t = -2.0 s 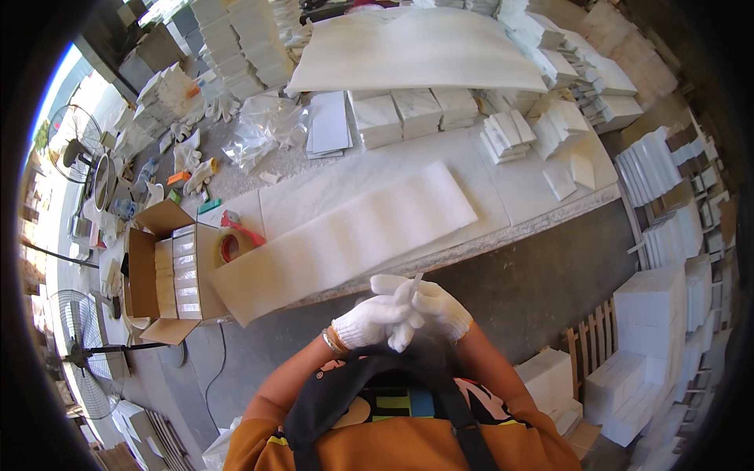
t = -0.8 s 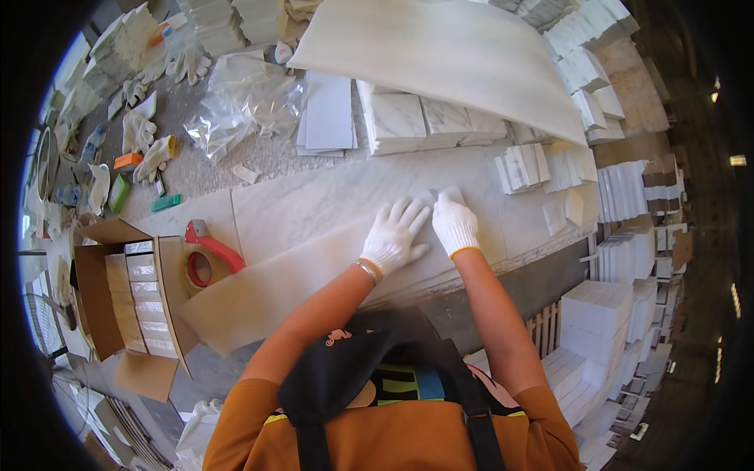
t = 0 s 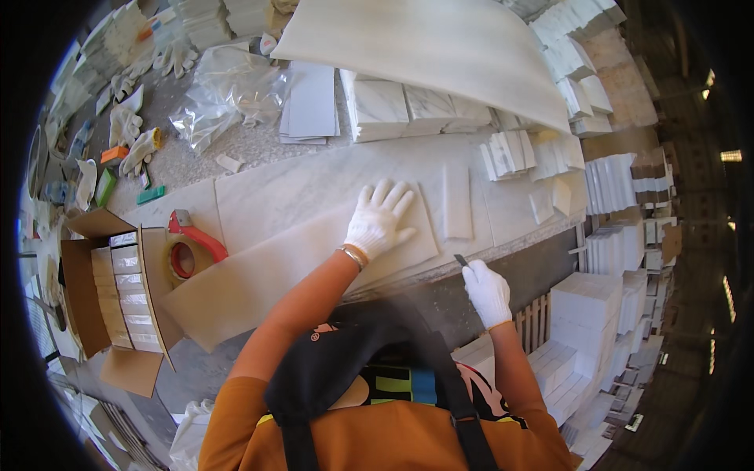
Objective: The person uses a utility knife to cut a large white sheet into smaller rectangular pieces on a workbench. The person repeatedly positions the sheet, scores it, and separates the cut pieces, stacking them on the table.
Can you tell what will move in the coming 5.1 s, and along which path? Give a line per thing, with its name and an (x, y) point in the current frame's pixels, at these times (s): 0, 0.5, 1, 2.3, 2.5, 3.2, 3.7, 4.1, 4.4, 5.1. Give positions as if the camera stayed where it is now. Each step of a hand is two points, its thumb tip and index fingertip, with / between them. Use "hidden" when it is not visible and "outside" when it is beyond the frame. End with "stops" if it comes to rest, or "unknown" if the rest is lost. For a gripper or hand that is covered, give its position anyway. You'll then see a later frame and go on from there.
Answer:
small utility knife blade: (461, 260) (445, 199) (423, 181) (394, 184) (397, 196) (436, 207) (383, 173) (376, 174) (398, 219) (378, 181)
small white foam piece: (457, 201) (457, 191) (328, 159) (256, 149) stops
small white foam piece: hidden hidden hidden hidden hidden (417, 215) (378, 211) stops
left hand: (411, 230)/(409, 192) (408, 221)/(405, 192) (331, 181)/(329, 170) unknown
right hand: (466, 270)/(471, 273) (447, 209)/(455, 211) (424, 194)/(421, 192) (398, 192)/(402, 187) (400, 202)/(408, 199) (438, 216)/(440, 219) (386, 180)/(397, 177) (379, 180)/(388, 177) (401, 227)/(407, 224) (383, 188)/(391, 184)

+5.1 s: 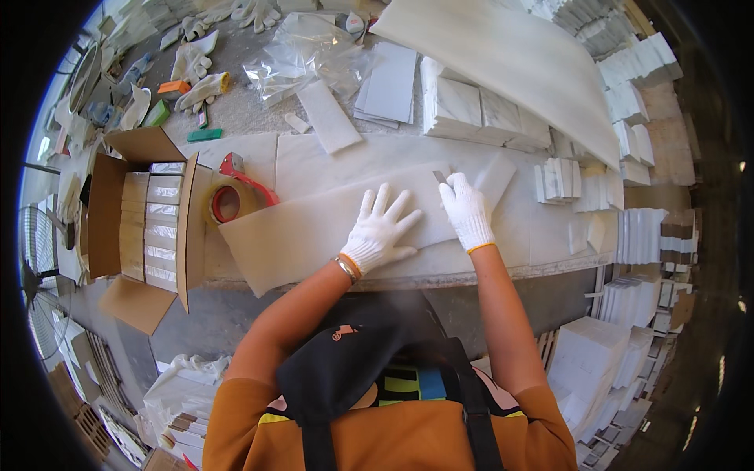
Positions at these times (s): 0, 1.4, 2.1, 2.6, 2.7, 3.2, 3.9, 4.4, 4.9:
small utility knife blade: (439, 178) (457, 234) (440, 206) (448, 202) (471, 197) (439, 169) (394, 167) (436, 268) (418, 210)
long white foam strip: (342, 227) (330, 229) (330, 231) (330, 227) (335, 226) (334, 232) (335, 233) (335, 234) (327, 238)
small white foam piece: hidden (445, 196) (441, 201) (458, 211) (492, 202) (449, 201) stops
left hand: (411, 250)/(418, 212) (394, 243)/(396, 205) (389, 246)/(386, 208) stops
right hand: (443, 185)/(450, 184) (460, 243)/(469, 242) (448, 210)/(452, 216) (456, 209)/(460, 210) (478, 207)/(481, 209) (448, 179)/(451, 177) (401, 173)/(407, 167) (442, 277)/(450, 272) (429, 214)/(434, 215)

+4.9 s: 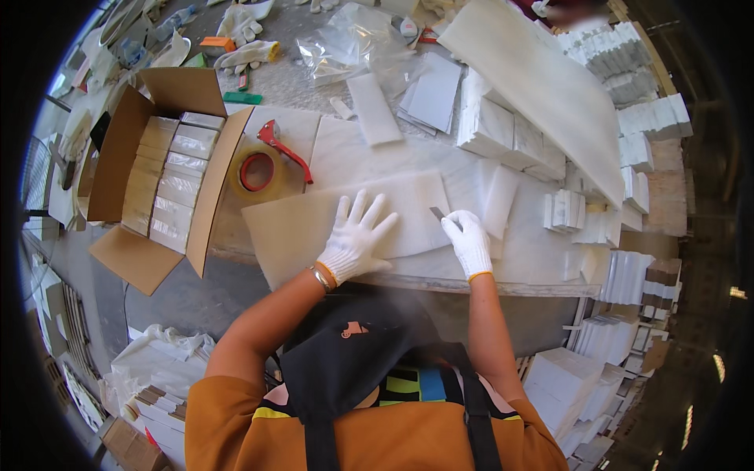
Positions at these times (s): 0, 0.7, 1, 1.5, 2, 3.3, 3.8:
small utility knife blade: (437, 214) (520, 201) (509, 187) (436, 176) (436, 197) (449, 167) (410, 176)
long white foam strip: (348, 226) (368, 222) (379, 222) (382, 220) (382, 220) (367, 219) (367, 220)
small white foam piece: (463, 200) (515, 190) (488, 197) stops
left hand: (388, 262)/(394, 215) (415, 260)/(428, 218) (429, 249)/(436, 210) (421, 232)/(429, 202) (422, 230)/(429, 202) (395, 230)/(399, 203) (395, 229)/(397, 203)
right hand: (448, 220)/(452, 221) (524, 210)/(529, 210) (514, 198)/(517, 198) (439, 182)/(447, 180) (438, 204)/(446, 202) (452, 177)/(454, 178) (415, 181)/(422, 177)

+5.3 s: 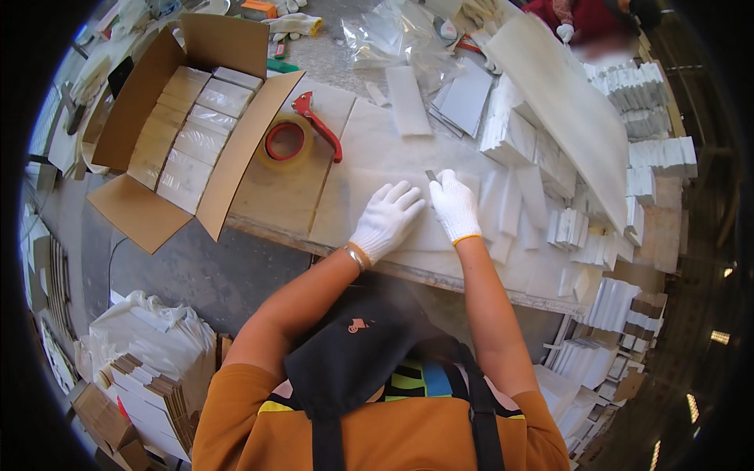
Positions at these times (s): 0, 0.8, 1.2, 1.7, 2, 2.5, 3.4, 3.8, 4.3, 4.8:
small utility knife blade: (431, 177) (431, 282) (451, 190) (466, 177) (458, 176) (454, 159) (412, 171) (408, 166) (414, 252) (474, 224)
long white foam strip: (403, 210) (387, 210) (392, 208) (382, 211) (381, 209) (382, 208) (394, 203) (392, 205) (379, 208) (392, 218)
small white foam piece: (470, 198) (470, 198) (469, 186) (488, 178) (486, 179) hidden hidden hidden hidden hidden
small white foam piece: hidden (440, 212) (446, 205) (446, 186) (442, 183) (487, 191) stops
left hand: (412, 216)/(420, 203) (415, 218)/(419, 203) (412, 218)/(419, 204) (382, 233)/(390, 209) (382, 236)/(388, 208) (392, 238)/(393, 207) (401, 213)/(403, 180) (393, 203)/(398, 173) (393, 202)/(394, 172) (389, 200)/(386, 173)
right hand: (435, 182)/(441, 182) (436, 286)/(442, 287) (450, 196)/(450, 199) (466, 183)/(466, 184) (455, 186)/(454, 187) (454, 164)/(452, 167) (414, 178)/(422, 177) (410, 173)/(418, 173) (416, 261)/(423, 261) (475, 232)/(472, 236)

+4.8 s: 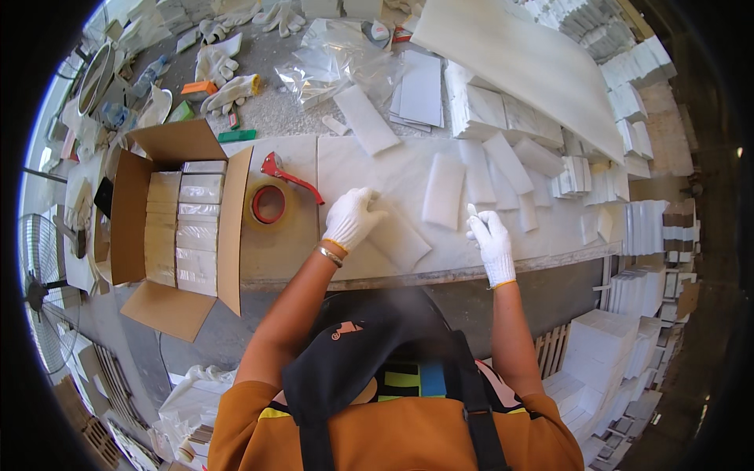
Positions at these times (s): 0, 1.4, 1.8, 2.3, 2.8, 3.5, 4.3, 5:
small utility knife blade: (472, 211) (543, 151) (537, 179) (512, 180) (476, 150) (416, 108) (494, 201) hidden
long white foam strip: (394, 233) (427, 173) (427, 170) hidden hidden hidden hidden hidden
large white foam sheet: (524, 65) (524, 65) (524, 65) (524, 65) (524, 65) (524, 65) (524, 65) (473, 158)
bunch of white foam pieces: hidden (505, 180) (486, 182) (485, 180) (462, 183) (325, 119) (318, 97) (318, 97)
left hand: (384, 218)/(373, 194) (442, 181)/(406, 149) (447, 181)/(409, 150) (488, 180)/(446, 148) (476, 178)/(434, 150) (380, 126)/(353, 87) (398, 25)/(374, 24) (353, 207)/(327, 181)
right hand: (475, 218)/(475, 223) (531, 166)/(531, 166) (533, 185)/(531, 191) (512, 181)/(509, 188) (478, 182)/(475, 187) (420, 117)/(420, 126) (497, 210)/(491, 215) (551, 262)/(545, 254)

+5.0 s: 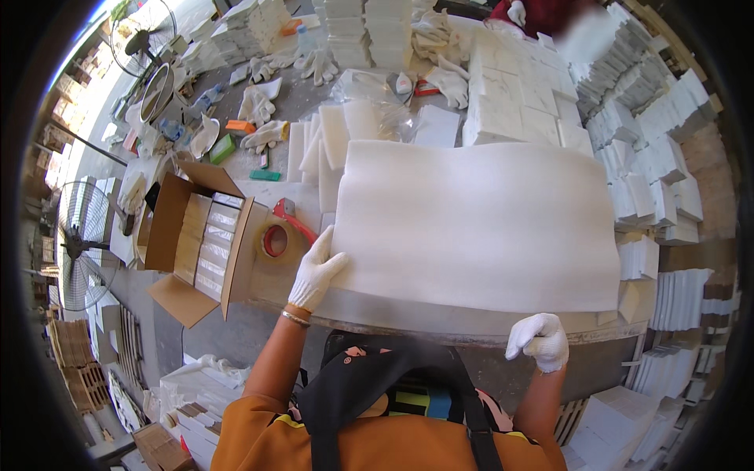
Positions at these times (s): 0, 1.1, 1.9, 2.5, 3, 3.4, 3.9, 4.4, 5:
small utility knife blade: hidden (422, 264) (356, 256) (356, 256) (356, 256) (371, 260) (419, 273) (400, 277) (438, 285)
large white foam sheet: (474, 224) (442, 280) (427, 278) stops
left hand: (345, 256)/(332, 228) (355, 307)/(353, 287) (342, 286)/(340, 262) (350, 280)/(357, 246) (353, 279)/(359, 250) (352, 279)/(358, 248) (348, 281)/(353, 246) (395, 302)/(392, 263) (401, 299)/(395, 262)
right hand: (525, 348)/(521, 337) (429, 270)/(430, 269) (369, 263)/(371, 258) (370, 265)/(369, 258) (368, 263)/(367, 256) (388, 268)/(387, 262) (437, 281)/(437, 279) (420, 290)/(417, 283) (459, 294)/(457, 290)

